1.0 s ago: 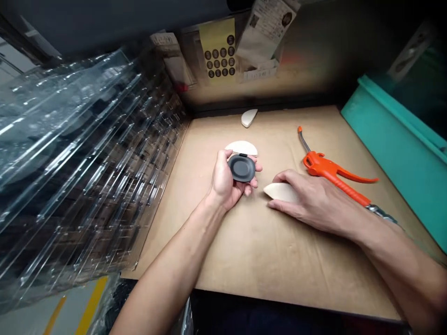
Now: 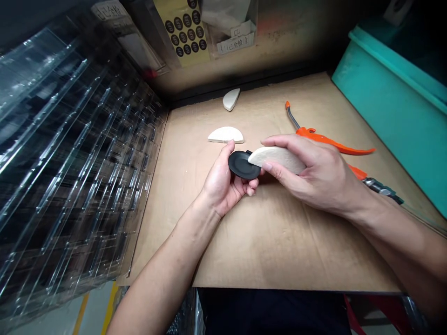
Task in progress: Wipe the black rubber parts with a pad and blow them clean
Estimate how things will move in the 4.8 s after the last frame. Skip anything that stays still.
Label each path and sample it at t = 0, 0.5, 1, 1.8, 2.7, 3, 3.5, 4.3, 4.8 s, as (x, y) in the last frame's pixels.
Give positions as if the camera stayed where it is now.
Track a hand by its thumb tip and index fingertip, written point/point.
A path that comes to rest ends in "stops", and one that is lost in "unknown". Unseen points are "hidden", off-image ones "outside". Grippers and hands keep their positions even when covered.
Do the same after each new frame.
black oval rubber part: (243, 165) (244, 166) (246, 167) (251, 172) (252, 176) (249, 168) (248, 166) (258, 160) (258, 162)
white half-moon wiping pad: (277, 159) (279, 167) (285, 162) (279, 156) (275, 164) (280, 183) (275, 183) (286, 154) (290, 160)
left hand: (233, 144)/(256, 162) (237, 142)/(257, 162) (240, 140)/(259, 162) (240, 151)/(268, 167) (244, 154)/(267, 174) (244, 153)/(263, 171) (247, 151)/(263, 171) (248, 143)/(265, 148) (247, 142)/(269, 150)
right hand: (268, 163)/(261, 144) (270, 169)/(259, 153) (274, 165)/(262, 152) (272, 158)/(266, 138) (271, 166)/(257, 148) (272, 185)/(252, 178) (268, 183)/(247, 175) (281, 151)/(270, 144) (286, 159)/(269, 156)

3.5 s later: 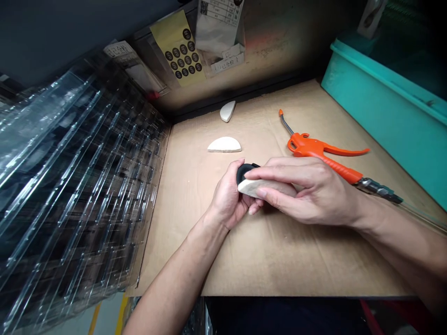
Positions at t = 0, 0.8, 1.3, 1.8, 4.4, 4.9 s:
black oval rubber part: (245, 173) (254, 167) (254, 169) (252, 168) (192, 162) (198, 161)
white half-moon wiping pad: (267, 189) (277, 161) (280, 166) (278, 173) (281, 188) (281, 188)
left hand: (243, 159)/(259, 178) (243, 152)/(259, 156) (242, 152)/(263, 157) (242, 154)/(259, 156) (180, 148)/(200, 148) (183, 148)/(203, 148)
right hand: (262, 189)/(242, 183) (274, 158)/(264, 152) (279, 165)/(264, 163) (277, 171)/(263, 171) unknown

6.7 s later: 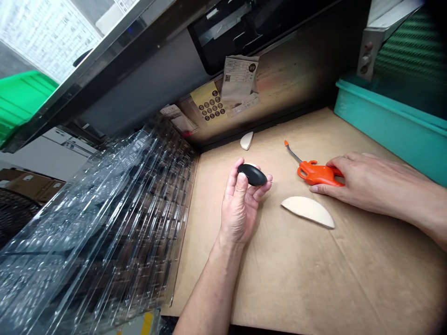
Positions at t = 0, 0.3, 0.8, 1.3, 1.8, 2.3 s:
black oval rubber part: (252, 175) (251, 174) (250, 176) (256, 176) (268, 180) (268, 182)
white half-moon wiping pad: (308, 210) (308, 210) (308, 210) (303, 199) (299, 184) (298, 188)
left hand: (245, 172)/(243, 159) (246, 173)/(242, 163) (248, 174)/(242, 165) (257, 177)/(251, 167) (273, 183)/(262, 167) (271, 182)/(263, 167)
right hand: (311, 185)/(334, 179) (311, 184)/(330, 176) (305, 182)/(317, 176) (300, 198)/(311, 200) (295, 187)/(297, 185) (296, 189)/(302, 192)

